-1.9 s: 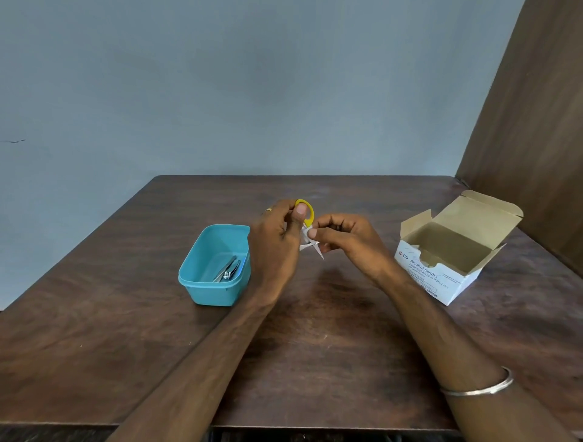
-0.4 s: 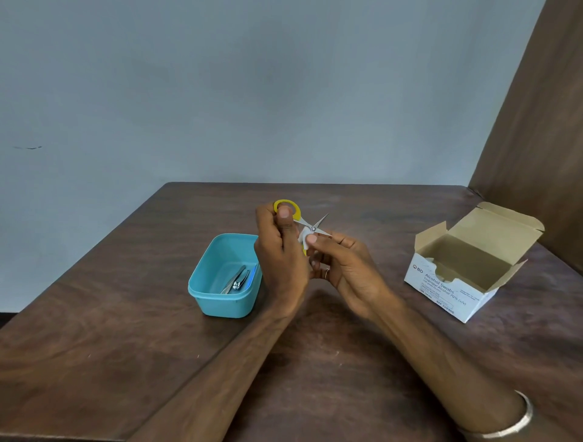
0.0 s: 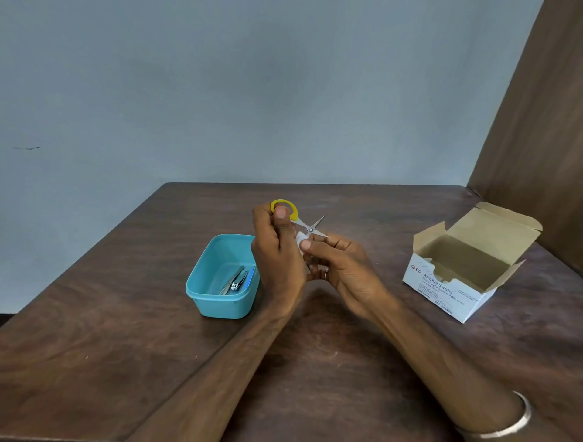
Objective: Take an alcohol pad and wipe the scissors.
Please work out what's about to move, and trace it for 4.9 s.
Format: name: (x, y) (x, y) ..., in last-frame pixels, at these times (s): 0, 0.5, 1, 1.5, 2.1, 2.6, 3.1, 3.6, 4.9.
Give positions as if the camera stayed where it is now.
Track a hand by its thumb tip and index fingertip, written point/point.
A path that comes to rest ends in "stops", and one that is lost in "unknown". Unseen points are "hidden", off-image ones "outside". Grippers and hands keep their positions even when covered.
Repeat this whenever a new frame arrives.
small yellow-handled scissors: (303, 226) (304, 227) (306, 226) (314, 236) (334, 239) (340, 220) (324, 245) (326, 254) (317, 257)
white alcohol pad: (302, 240) (302, 239) (303, 244) (336, 223) (340, 218) (357, 206) (341, 220) (326, 235) (317, 259)
left hand: (277, 207)/(286, 215) (279, 207)/(290, 214) (280, 206)/(290, 214) (300, 204)/(306, 216) (322, 228)/(321, 225) (320, 223)/(320, 225) (312, 217)/(310, 216) (317, 220)/(321, 218) (316, 220)/(316, 219)
right hand: (302, 245)/(296, 246) (303, 246)/(298, 245) (304, 249)/(300, 246) (338, 227)/(337, 225) (341, 224)/(342, 224) (356, 212)/(359, 210) (344, 225)/(347, 223) (328, 236)/(328, 231) (319, 256)/(320, 257)

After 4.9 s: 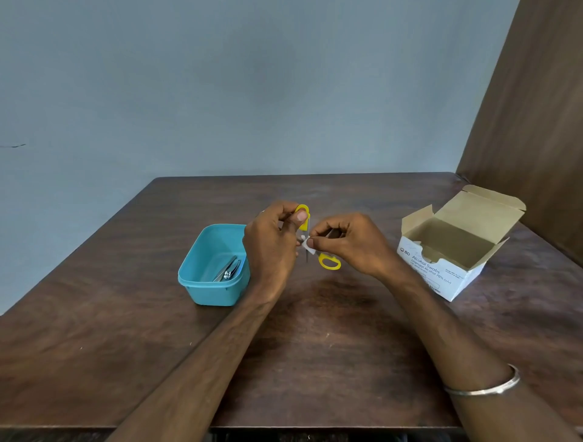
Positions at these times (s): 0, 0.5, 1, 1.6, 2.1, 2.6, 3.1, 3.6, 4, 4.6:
small yellow-handled scissors: (307, 242) (306, 242) (299, 240) (300, 238) (310, 244) (319, 249) (344, 239) (304, 207) (291, 202) (327, 213)
white alcohol pad: (308, 245) (311, 249) (317, 255) (316, 251) (320, 218) (321, 215) (325, 211) (308, 232) (315, 232) (359, 208)
left hand: (305, 206)/(305, 205) (303, 204)/(304, 202) (297, 202)/(297, 200) (289, 199)/(296, 200) (299, 208)/(303, 205) (307, 212)/(297, 213) (336, 241)/(347, 222) (314, 210)/(315, 213) (299, 196)/(298, 214) (322, 212)/(318, 214)
right hand: (309, 241)/(310, 243) (311, 247)/(313, 248) (315, 252)/(317, 251) (314, 253)/(318, 248) (322, 216)/(321, 214) (316, 219)/(309, 219) (325, 203)/(322, 219) (314, 217)/(308, 231) (317, 218)/(311, 229) (358, 179)/(358, 214)

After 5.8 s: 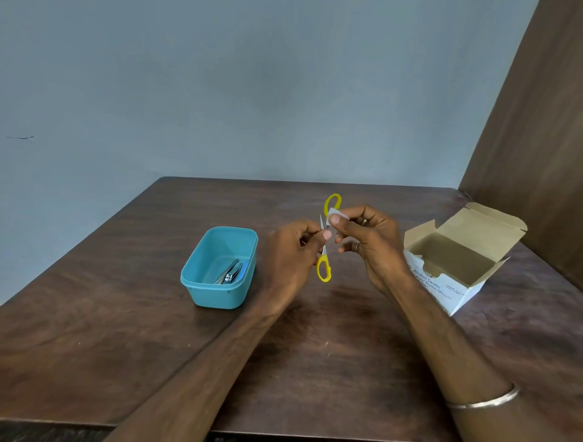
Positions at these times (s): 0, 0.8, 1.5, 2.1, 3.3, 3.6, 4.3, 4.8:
small yellow-handled scissors: (326, 234) (337, 234) (329, 236) (326, 239) (299, 216) (307, 221) (310, 222) (315, 239)
white alcohol pad: (336, 215) (353, 210) (343, 225) (357, 213) (333, 227) (342, 222) (350, 214) (334, 219)
left hand: (330, 229)/(327, 235) (333, 238)/(325, 246) (311, 244)/(314, 240) (323, 241)/(326, 244) (297, 207)/(269, 188) (287, 202)/(290, 202) (291, 212)/(293, 219) (308, 227)/(308, 232)
right hand: (332, 220)/(335, 218) (350, 210)/(348, 211) (340, 226)/(338, 233) (354, 217)/(347, 219) (332, 233)/(328, 225) (340, 225)/(337, 219) (346, 217)/(347, 210) (330, 222)/(331, 214)

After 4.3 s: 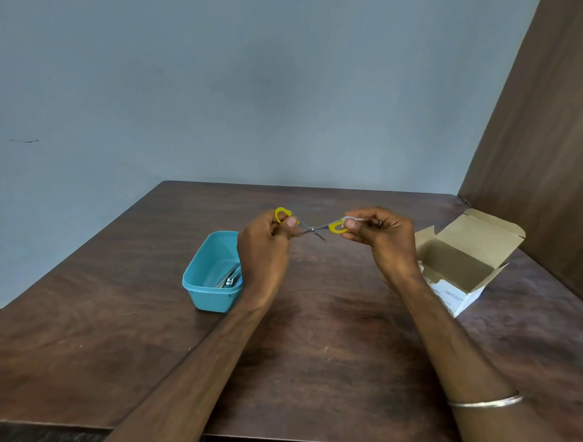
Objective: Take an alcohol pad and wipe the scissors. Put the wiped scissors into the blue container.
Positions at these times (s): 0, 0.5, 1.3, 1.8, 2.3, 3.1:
small yellow-handled scissors: (312, 228) (316, 245) (307, 233) (239, 252) (242, 273) (291, 292)
white alcohol pad: (351, 220) (334, 225) (333, 229) (321, 241) (319, 244) outside
left hand: (292, 217)/(294, 224) (309, 232)/(308, 237) (302, 217)/(297, 209) (239, 235)/(239, 241) (237, 246)/(229, 250) (548, 391)/(533, 382)
right hand: (346, 223)/(347, 216) (331, 228)/(332, 220) (330, 230)/(328, 226) (318, 242)/(312, 237) (317, 245)/(310, 238) outside

